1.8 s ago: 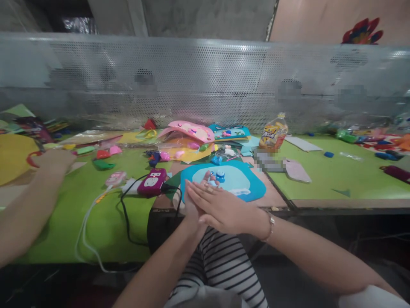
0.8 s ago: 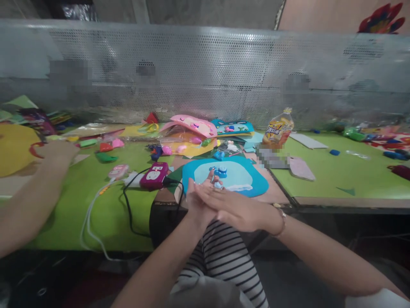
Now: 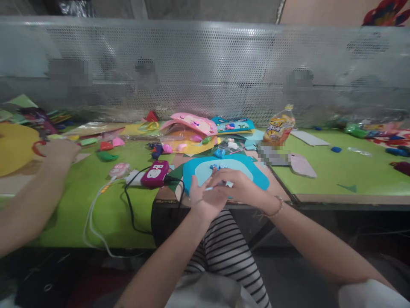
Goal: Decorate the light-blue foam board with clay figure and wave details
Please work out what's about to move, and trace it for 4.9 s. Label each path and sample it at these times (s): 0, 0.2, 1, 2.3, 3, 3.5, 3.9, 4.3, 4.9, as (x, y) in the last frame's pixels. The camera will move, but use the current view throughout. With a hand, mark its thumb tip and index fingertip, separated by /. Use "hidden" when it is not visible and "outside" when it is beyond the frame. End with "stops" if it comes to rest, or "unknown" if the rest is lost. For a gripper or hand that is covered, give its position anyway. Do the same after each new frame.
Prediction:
light-blue clay lump: (228, 184) (218, 186) hidden hidden hidden hidden hidden hidden hidden
thin light-blue clay strip: (209, 189) (226, 157) (234, 179) (235, 185) hidden hidden hidden hidden hidden
left hand: (196, 173)/(216, 169) (203, 171)/(216, 173) (233, 179)/(232, 171) (231, 185)/(232, 187) (230, 187)/(234, 179) (231, 186)/(231, 174) (230, 186)/(229, 180) (229, 186)/(229, 181) (229, 186)/(230, 177)
right hand: (214, 187)/(211, 189) (227, 163)/(224, 161) (239, 174)/(238, 176) (241, 190)/(235, 182) (243, 192)/(237, 183) (237, 188)/(232, 177) stops

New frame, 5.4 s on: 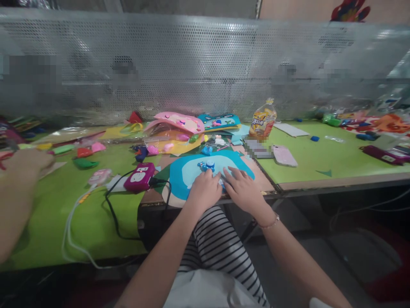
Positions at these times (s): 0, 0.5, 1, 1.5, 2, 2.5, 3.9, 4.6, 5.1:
light-blue clay lump: hidden hidden hidden (204, 172) (202, 170) (228, 209) hidden hidden hidden
left hand: (218, 183)/(221, 172) (217, 183)/(219, 172) (215, 180)/(218, 171) (210, 171)/(211, 168) (208, 167)/(206, 170) (229, 203)/(227, 201) (207, 178)/(214, 176) stops
right hand: (225, 183)/(222, 172) (226, 185)/(221, 175) (227, 182)/(221, 172) (224, 183)/(219, 170) (223, 183)/(219, 169) (228, 214)/(225, 200) (220, 175)/(225, 172) (220, 170)/(222, 171) (221, 178)/(216, 171)

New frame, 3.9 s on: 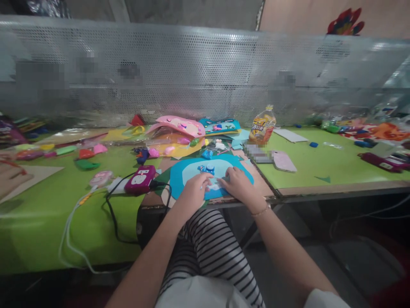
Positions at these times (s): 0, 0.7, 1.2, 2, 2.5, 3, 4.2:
left hand: (207, 182)/(214, 181) (210, 181)/(212, 182) (210, 182)/(213, 182) (213, 184)/(216, 180) (226, 190)/(222, 179) (224, 189)/(219, 180) (222, 190)/(217, 173)
right hand: (220, 179)/(225, 176) (221, 175)/(222, 176) (222, 182)/(216, 175) (229, 177)/(220, 177) (225, 178)/(223, 181) (225, 177)/(224, 185) (226, 181)/(223, 187)

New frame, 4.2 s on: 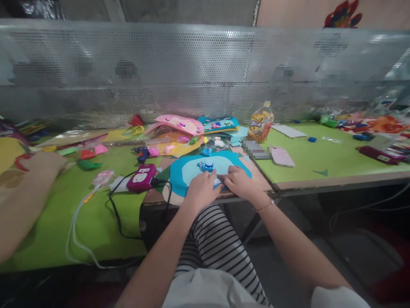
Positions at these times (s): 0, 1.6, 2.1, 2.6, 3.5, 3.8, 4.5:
light-blue clay lump: hidden (204, 199) (198, 200) (200, 188) (207, 192) (204, 193) (198, 194)
left hand: (222, 186)/(216, 171) (214, 189)/(219, 191) (211, 194)/(212, 196) (205, 187)/(207, 181) (209, 192)/(213, 187) (207, 193)/(213, 190) (204, 192)/(204, 188)

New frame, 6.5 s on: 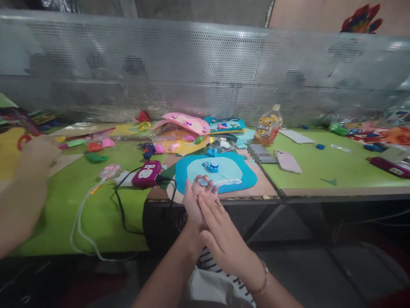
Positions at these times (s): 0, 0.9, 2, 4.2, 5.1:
light-blue clay lump: (202, 182) (197, 185) (189, 183) hidden (209, 194)
thin light-blue clay strip: hidden hidden hidden (200, 218) (227, 175)
left hand: (186, 177)/(200, 180) (179, 183)/(197, 182) (169, 187)/(188, 182) unknown
right hand: (201, 235)/(197, 202) (203, 241)/(197, 204) (193, 242)/(188, 204) (202, 239)/(199, 199) (232, 174)/(230, 174)

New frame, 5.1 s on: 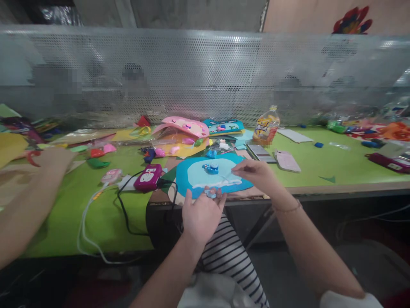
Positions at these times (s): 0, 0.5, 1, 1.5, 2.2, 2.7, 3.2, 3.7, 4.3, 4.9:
light-blue clay lump: (210, 194) (201, 198) (201, 198) (202, 198) (201, 197) (199, 196) (198, 198) (197, 197) hidden hidden
left hand: (192, 188)/(207, 188) (183, 193)/(198, 191) (183, 194)/(197, 193) (183, 193)/(197, 193) (182, 192)/(196, 193) (181, 191)/(195, 195) (177, 192)/(193, 196) (183, 190)/(195, 196) (221, 180)/(227, 174) (220, 180)/(224, 175)
right hand: (232, 174)/(231, 174) (235, 169)/(234, 173) (234, 170)/(232, 172) (232, 168)/(228, 171) (235, 176)/(221, 168) (231, 176)/(222, 171) unknown

